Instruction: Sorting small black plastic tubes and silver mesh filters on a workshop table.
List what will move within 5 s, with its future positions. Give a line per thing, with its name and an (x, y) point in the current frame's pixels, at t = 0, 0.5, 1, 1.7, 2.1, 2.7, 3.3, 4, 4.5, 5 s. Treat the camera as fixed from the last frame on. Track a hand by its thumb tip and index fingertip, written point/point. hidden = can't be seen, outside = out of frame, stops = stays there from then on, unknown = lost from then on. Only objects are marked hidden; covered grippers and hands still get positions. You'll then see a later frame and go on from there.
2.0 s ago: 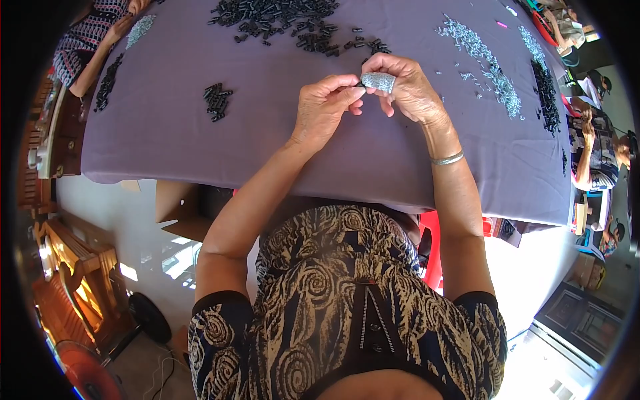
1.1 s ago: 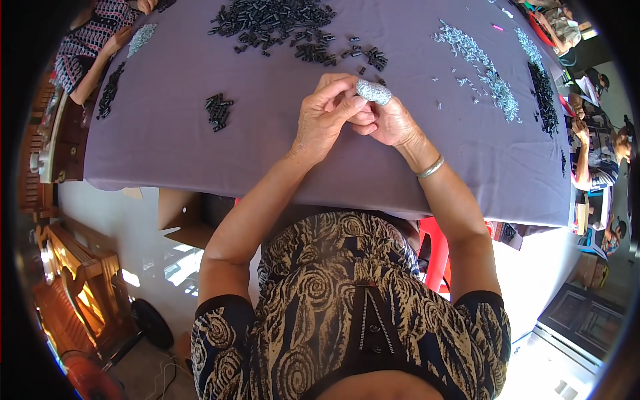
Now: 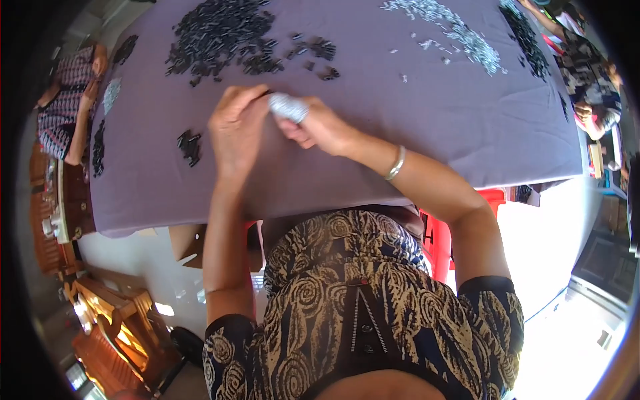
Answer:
small black plastic tube: hidden hidden hidden hidden hidden hidden hidden (310, 66) (310, 66) (319, 83)
left hand: (264, 101)/(263, 89) (202, 134)/(197, 129) (174, 136)/(161, 132) unknown
right hand: (276, 96)/(290, 126) (232, 130)/(243, 136) (235, 141)/(240, 138) (239, 133)/(242, 134) (242, 137)/(241, 132) (252, 124)/(248, 120) (312, 69)/(313, 69) (339, 77)/(334, 71) (337, 77)/(335, 72) (327, 77)/(324, 78)

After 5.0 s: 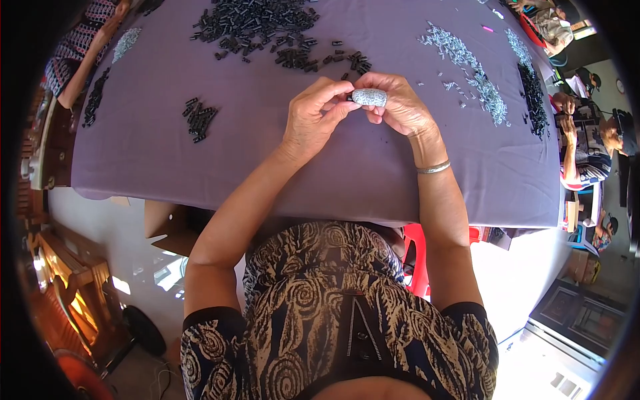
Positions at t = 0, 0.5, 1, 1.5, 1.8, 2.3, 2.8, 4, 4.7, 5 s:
small black plastic tube: (350, 96) (347, 97) (351, 106) (348, 86) (348, 86) (344, 88) (341, 88) (317, 67) (334, 78) (334, 82)
left hand: (352, 107)/(352, 87) (348, 105)/(353, 93) (351, 110)/(353, 102) (348, 91)/(351, 84) (349, 90)/(350, 83) (346, 91)/(345, 83) unknown
right hand: (361, 93)/(355, 93) (356, 92)/(357, 91) (372, 83)/(370, 83) (428, 92)/(419, 83) (395, 79)/(386, 70) (355, 80)/(349, 77) (353, 87)/(346, 77) (347, 79)/(349, 71) (357, 71)/(349, 66) (350, 76)/(345, 72)

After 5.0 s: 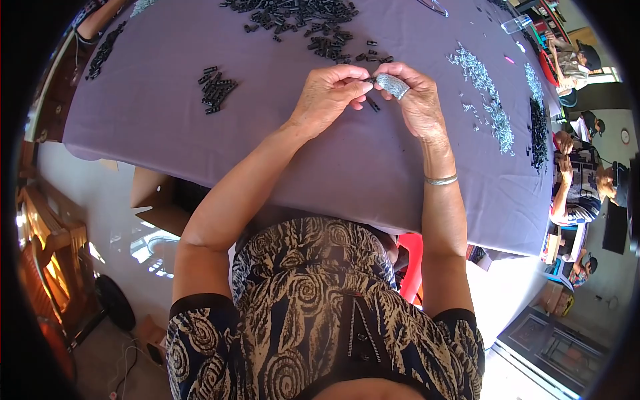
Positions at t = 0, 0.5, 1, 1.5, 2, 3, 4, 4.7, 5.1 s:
small black plastic tube: (368, 81) (368, 80) (380, 78) (374, 89) hidden hidden (245, 87) stops
small black plastic tube: (373, 104) (373, 104) (373, 104) (373, 104) (373, 104) (373, 104) hidden (388, 90) (388, 90)
left hand: (371, 86)/(371, 77) (370, 85)/(372, 78) (373, 86)/(374, 77) (380, 90)/(386, 75) (370, 82)/(372, 83) (261, 86)/(257, 75) (363, 77)/(365, 77) (384, 92)/(388, 87) (385, 92)/(388, 86)
right hand: (382, 79)/(377, 74) (378, 79)/(373, 72) (414, 60)/(381, 87) (386, 71)/(367, 95) (369, 77)/(360, 110) (384, 99)/(388, 98) (418, 87)/(414, 79) (421, 106)/(421, 107) (403, 88)/(396, 84)

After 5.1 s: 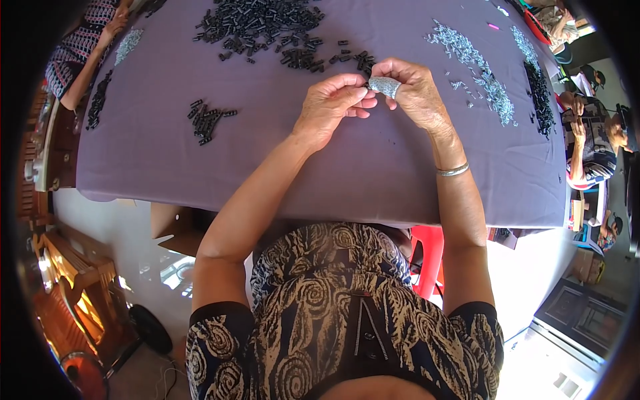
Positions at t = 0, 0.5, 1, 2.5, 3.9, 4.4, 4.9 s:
small black plastic tube: (366, 86) (365, 85) (365, 84) (307, 55) (350, 75) (353, 71) (365, 76)
left hand: (364, 89)/(367, 81) (364, 91)/(367, 81) (361, 90)/(363, 80) (312, 58)/(308, 52) (353, 83)/(352, 73) (353, 81)/(353, 72) (362, 88)/(363, 74)
right hand: (381, 81)/(373, 78) (377, 78)/(373, 76) (380, 80)/(371, 78) (361, 51)/(354, 44) (357, 73)/(355, 66) (365, 70)/(357, 61) (375, 56)/(368, 92)

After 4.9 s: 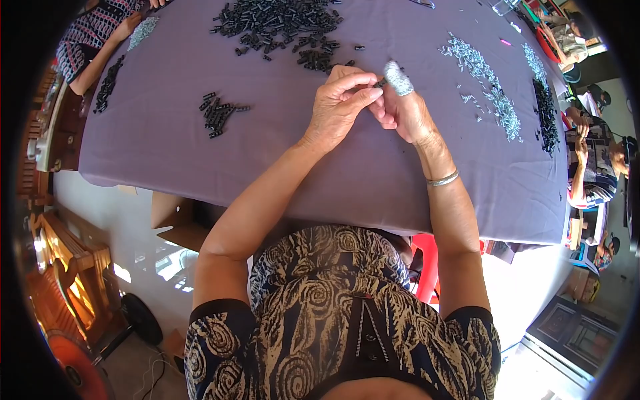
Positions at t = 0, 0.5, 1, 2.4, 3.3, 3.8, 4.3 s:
bunch of black plastic tubes: hidden hidden hidden (314, 55) (369, 63) stops
left hand: (377, 94)/(379, 81) (374, 83)/(382, 81) (365, 79)/(370, 80) (300, 105)/(297, 92) (355, 104)/(358, 93) stops
right hand: (392, 65)/(381, 99) (377, 74)/(364, 99) (369, 73)/(369, 103) (326, 71)/(326, 61) (423, 96)/(421, 87) (488, 121)/(490, 114) (452, 102)/(452, 99)

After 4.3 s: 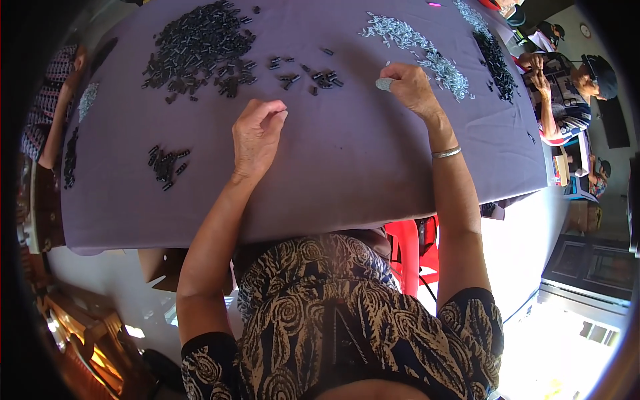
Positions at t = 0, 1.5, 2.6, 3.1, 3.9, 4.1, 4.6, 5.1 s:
pinch of silver mesh filters: hidden (353, 93) (360, 101) (361, 105) (352, 100) (350, 99) hidden hidden
left hand: (283, 114)/(283, 106) (355, 97)/(354, 73) (360, 98)/(358, 73) (360, 104)/(362, 81) (348, 100)/(354, 80) (344, 97)/(353, 80) (337, 86)/(345, 72) (333, 85)/(342, 76)
right hand: (386, 82)/(386, 79) (361, 87)/(361, 90) (365, 90)/(365, 92) (376, 87)/(372, 86) (398, 76)/(388, 72) (402, 76)/(391, 70) (410, 71)/(403, 65) (417, 73)/(417, 67)

